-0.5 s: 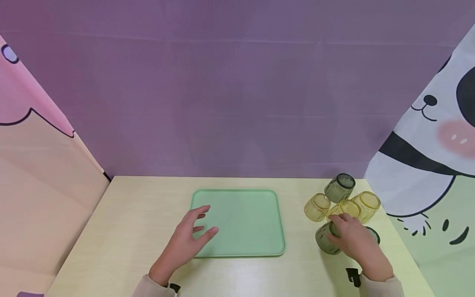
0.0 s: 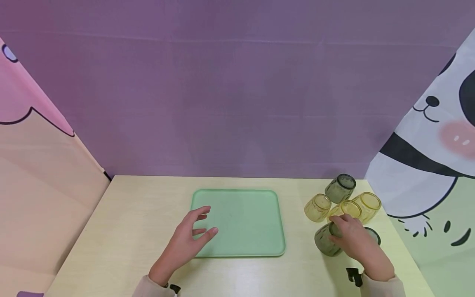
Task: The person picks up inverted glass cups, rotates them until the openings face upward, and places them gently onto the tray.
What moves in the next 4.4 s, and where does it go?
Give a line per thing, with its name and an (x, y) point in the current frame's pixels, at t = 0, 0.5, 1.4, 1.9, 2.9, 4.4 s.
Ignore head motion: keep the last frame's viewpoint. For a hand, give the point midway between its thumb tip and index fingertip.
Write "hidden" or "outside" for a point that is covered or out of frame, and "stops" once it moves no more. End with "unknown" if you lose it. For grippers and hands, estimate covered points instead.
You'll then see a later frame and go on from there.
large gray-green glass cup: (330, 238) (317, 230) (289, 218) (273, 217) (252, 222) (232, 214)
left hand: (208, 216) (207, 216) (209, 216) (214, 217) (225, 219) (219, 209)
right hand: (319, 227) (310, 220) (294, 214) (279, 215) (259, 219) (262, 220)

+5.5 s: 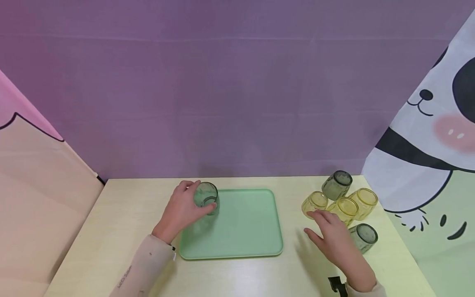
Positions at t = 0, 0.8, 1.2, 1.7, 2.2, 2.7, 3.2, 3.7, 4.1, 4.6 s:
large gray-green glass cup: (206, 198) (200, 193) stops
small gray-green glass cup: (363, 238) (363, 238) (354, 238) (355, 238) (355, 240) (342, 240) (322, 233) (302, 229) (287, 226) (275, 223)
left hand: (202, 191) (196, 186) (195, 186) (196, 186) (193, 186) (196, 191) (201, 202) (205, 207) (209, 211) (213, 214)
right hand: (298, 219) (335, 221) (345, 223) (348, 226) (348, 226) (336, 226) (318, 222) (303, 221) (291, 219) (281, 218)

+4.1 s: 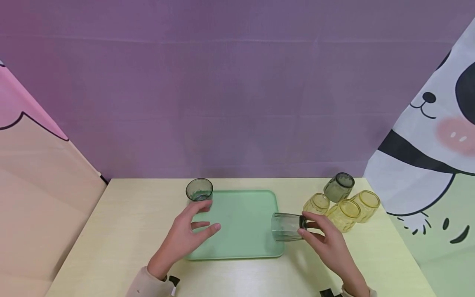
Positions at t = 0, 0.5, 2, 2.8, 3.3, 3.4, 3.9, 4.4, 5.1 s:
small gray-green glass cup: (289, 227) (277, 224) (254, 226) (254, 224) (250, 221) (248, 220) (242, 215) (238, 207) (234, 197)
left hand: (211, 211) (215, 214) (233, 222) (236, 219) (235, 216) (236, 216) (236, 210) (235, 202) (232, 192)
right hand: (293, 220) (283, 219) (260, 221) (261, 220) (267, 218) (270, 217) (280, 213) (295, 210) (324, 208)

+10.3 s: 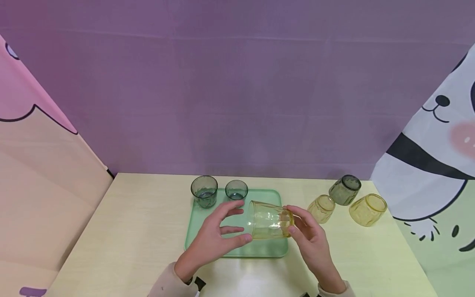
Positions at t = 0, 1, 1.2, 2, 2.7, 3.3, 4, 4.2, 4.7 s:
large yellow glass cup: (270, 220) (269, 222) (268, 219) (264, 194) stops
left hand: (241, 216) (246, 216) (247, 212) (257, 188) (261, 183) (264, 183) stops
right hand: (280, 215) (277, 216) (278, 215) (287, 217) (299, 209) (310, 198) stops

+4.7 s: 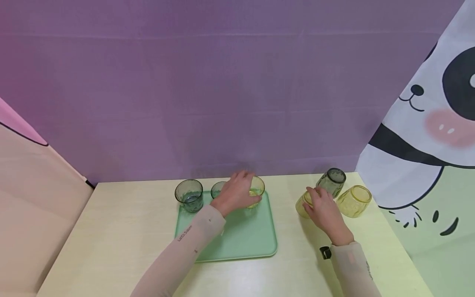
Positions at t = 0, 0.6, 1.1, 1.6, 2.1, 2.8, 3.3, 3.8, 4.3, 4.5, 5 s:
small yellow glass cup: (307, 204) (305, 205) (301, 209) (291, 213) (274, 221) (247, 230) (239, 234) (239, 234) (230, 233) (221, 232) (202, 230)
left hand: (251, 184) (244, 187) (233, 203) (219, 214) (216, 223) (219, 228) (221, 229) (219, 230) (214, 229) (210, 227) (201, 223)
right hand: (297, 195) (297, 196) (294, 201) (286, 206) (271, 216) (255, 223) (248, 227) (246, 226) (248, 226) (251, 224) (262, 219)

